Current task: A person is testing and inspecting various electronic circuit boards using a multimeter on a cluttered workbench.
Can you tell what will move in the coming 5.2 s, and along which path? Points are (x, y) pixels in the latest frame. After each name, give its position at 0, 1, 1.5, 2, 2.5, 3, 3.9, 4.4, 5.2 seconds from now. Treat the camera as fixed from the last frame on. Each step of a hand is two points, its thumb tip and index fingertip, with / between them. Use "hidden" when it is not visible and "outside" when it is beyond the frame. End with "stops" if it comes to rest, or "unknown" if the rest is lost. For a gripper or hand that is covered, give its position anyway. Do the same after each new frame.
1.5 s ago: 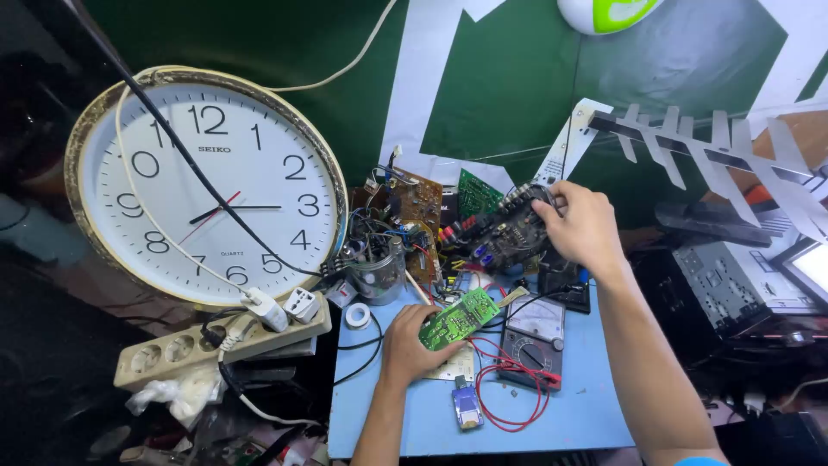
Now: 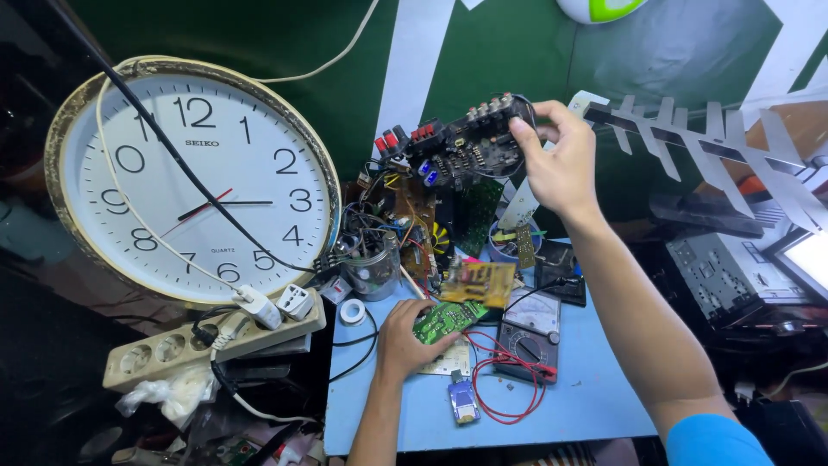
black amplifier circuit board: (466, 145) (391, 168) (382, 172) (386, 170) stops
yellow-brown circuit board: (479, 281) (477, 287) (477, 287) (477, 287) (463, 285) (466, 287) (477, 219) (446, 162) (440, 162)
right hand: (518, 120)/(515, 112) (398, 118)/(402, 120) (382, 120)/(393, 110) (397, 119)/(402, 94) (459, 312)/(456, 255) (468, 310)/(463, 252) (484, 240)/(484, 191) (466, 176)/(442, 131) (457, 156)/(431, 147)

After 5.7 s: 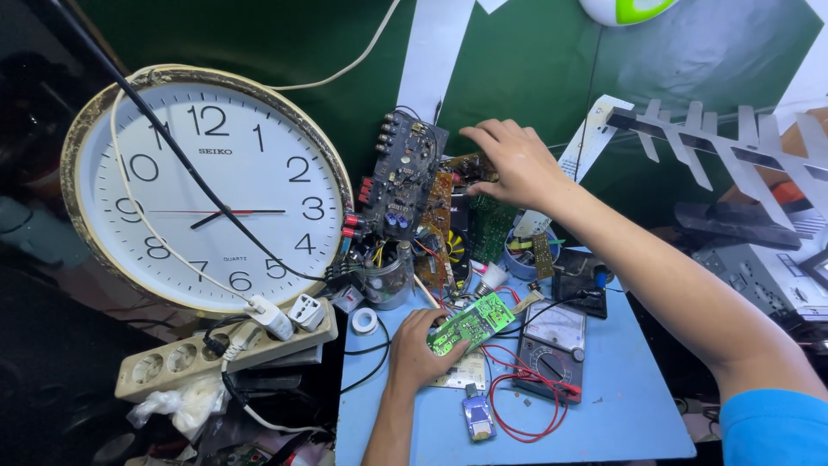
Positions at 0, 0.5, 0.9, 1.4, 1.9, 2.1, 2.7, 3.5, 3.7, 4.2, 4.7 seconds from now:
long green circuit board: (472, 325) (471, 325) (465, 318) (467, 307) (470, 307) (466, 307) (465, 315) (469, 311) (470, 312) (470, 302) (471, 305)
left hand: (468, 342)/(448, 315) (478, 354)/(452, 312) (473, 339)/(449, 310) (467, 330)/(446, 301) (468, 325)/(441, 304) (467, 327)/(440, 304) (469, 331)/(443, 307) (471, 331)/(447, 305) (474, 330)/(456, 311) (467, 323)/(444, 306) (472, 328)/(443, 308)
right hand: (469, 196)/(464, 131) (469, 278)/(489, 258) (474, 294)/(481, 269) (496, 345)/(486, 334) (505, 338)/(506, 330) (496, 340)/(495, 330) (438, 261)/(436, 247) (476, 265)/(468, 257) (460, 283)/(456, 269) (494, 353)/(491, 347) (510, 352)/(502, 348)

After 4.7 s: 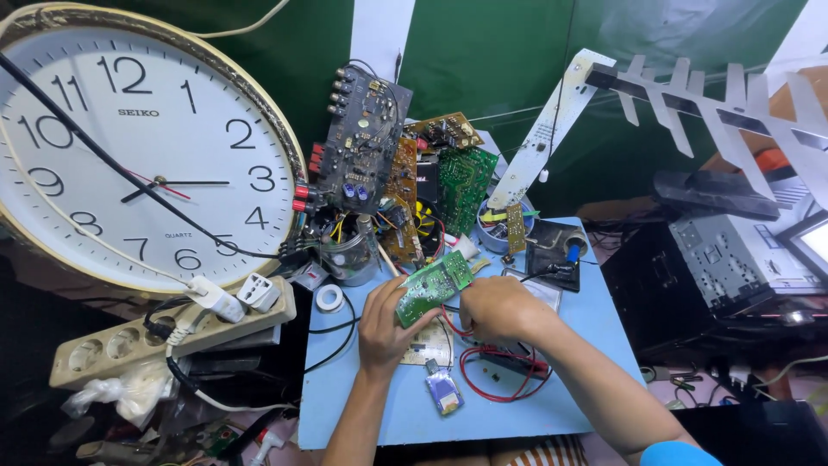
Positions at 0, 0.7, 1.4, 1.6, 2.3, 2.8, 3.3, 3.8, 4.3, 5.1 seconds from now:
long green circuit board: (433, 287) (406, 279) (402, 276) (400, 276) (419, 288) (420, 296) stops
red multimeter probe: hidden hidden (440, 286) (452, 294) (425, 290) (425, 296) stops
black probe with red lead: hidden hidden hidden hidden hidden hidden (395, 292) (381, 298) stops
left hand: (440, 309)/(408, 289) (414, 302)/(363, 291) (410, 298)/(358, 289) (408, 297)/(355, 290) (424, 311)/(380, 284) (426, 301)/(386, 280) (399, 297)/(398, 284) (386, 293)/(385, 278) (380, 290)/(383, 281) (379, 291)/(382, 283)
right hand: (479, 332)/(472, 328) (452, 328)/(457, 316) (445, 303)/(462, 303) (458, 302)/(477, 306) (460, 270)/(462, 283) (454, 272)/(448, 285) (443, 270)/(437, 281) stops

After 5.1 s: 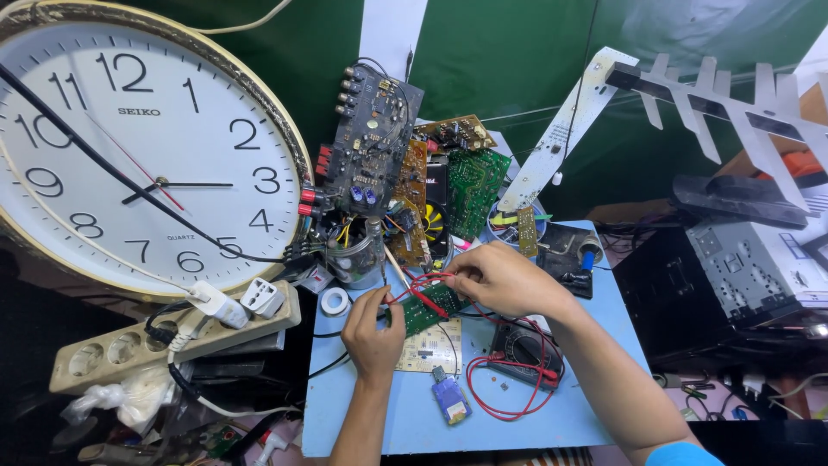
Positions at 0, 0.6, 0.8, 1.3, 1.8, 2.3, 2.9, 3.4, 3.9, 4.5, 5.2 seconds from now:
red multimeter probe: (431, 306) (431, 305) (431, 305) (432, 307) (431, 304) (431, 305) (431, 305) (431, 305) (431, 306) (426, 315) (420, 344)
black probe with red lead: (386, 307) (385, 307) (385, 307) (384, 307) (384, 307) (384, 308) (385, 307) (385, 308) (386, 308) (383, 314) (367, 315)
right hand: (453, 278)/(448, 287) (450, 278)/(446, 284) (449, 279)/(445, 286) (450, 279)/(446, 286) (451, 280)/(445, 287) (450, 279)/(446, 288) (450, 280)/(446, 289) (450, 280)/(445, 287) (448, 281)/(444, 288) (442, 278)/(441, 296) (438, 339)/(439, 334)

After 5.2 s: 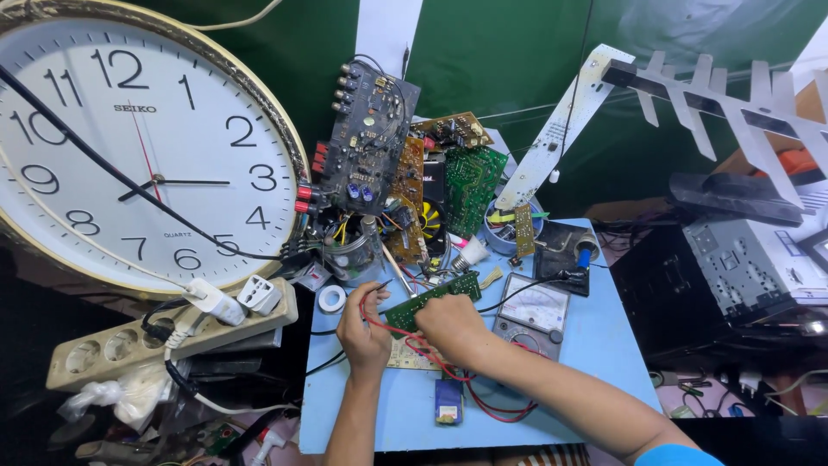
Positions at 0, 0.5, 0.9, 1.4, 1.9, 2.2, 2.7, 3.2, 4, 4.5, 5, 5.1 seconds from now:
long green circuit board: (432, 298) (432, 298) (432, 298) (432, 298) (417, 309) (416, 307) (408, 313) (452, 284) stops
red multimeter probe: (417, 342) (416, 292) (426, 287) (424, 266) (415, 273) (419, 271) (402, 266) (401, 270) (393, 266) stops
black probe with red lead: (364, 312) (353, 312) (374, 306) (381, 306) (383, 300) (372, 301) (368, 294) (360, 303) stops
left hand: (368, 291)/(378, 285) (359, 290)/(367, 292) (378, 299)/(372, 288) (396, 297)/(383, 287) (394, 302)/(391, 296) (372, 303)/(371, 295) (366, 292)/(363, 278) (371, 292)/(368, 273) stops
right hand: (435, 337)/(436, 332) (424, 295)/(425, 287) (428, 255)/(421, 264) (424, 248)/(418, 240) (414, 283)/(408, 276) (413, 282)/(415, 283) (392, 283)/(393, 277) (393, 282)/(395, 272) (388, 284)/(393, 272) stops

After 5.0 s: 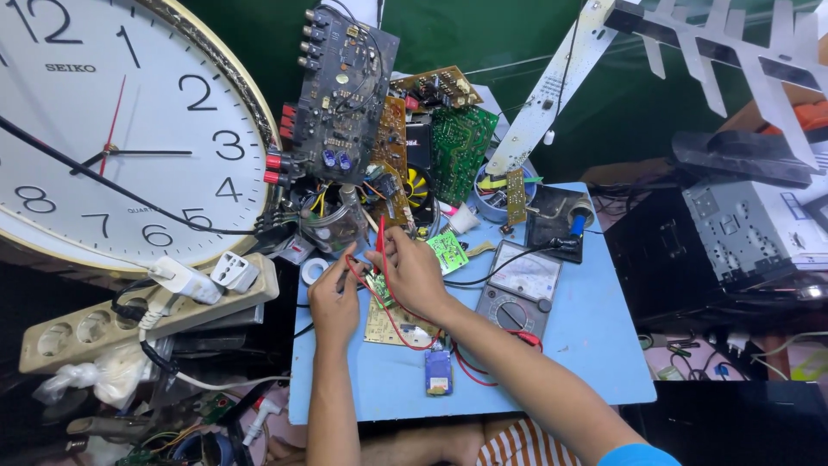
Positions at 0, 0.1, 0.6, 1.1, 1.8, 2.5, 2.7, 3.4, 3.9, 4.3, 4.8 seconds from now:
left hand: (353, 264)/(351, 245) (353, 263)/(351, 244) (353, 264)/(351, 245) (352, 265)/(351, 244) (354, 264)/(351, 243) (363, 269)/(359, 251) (356, 275)/(352, 260) (367, 281)/(365, 272) stops

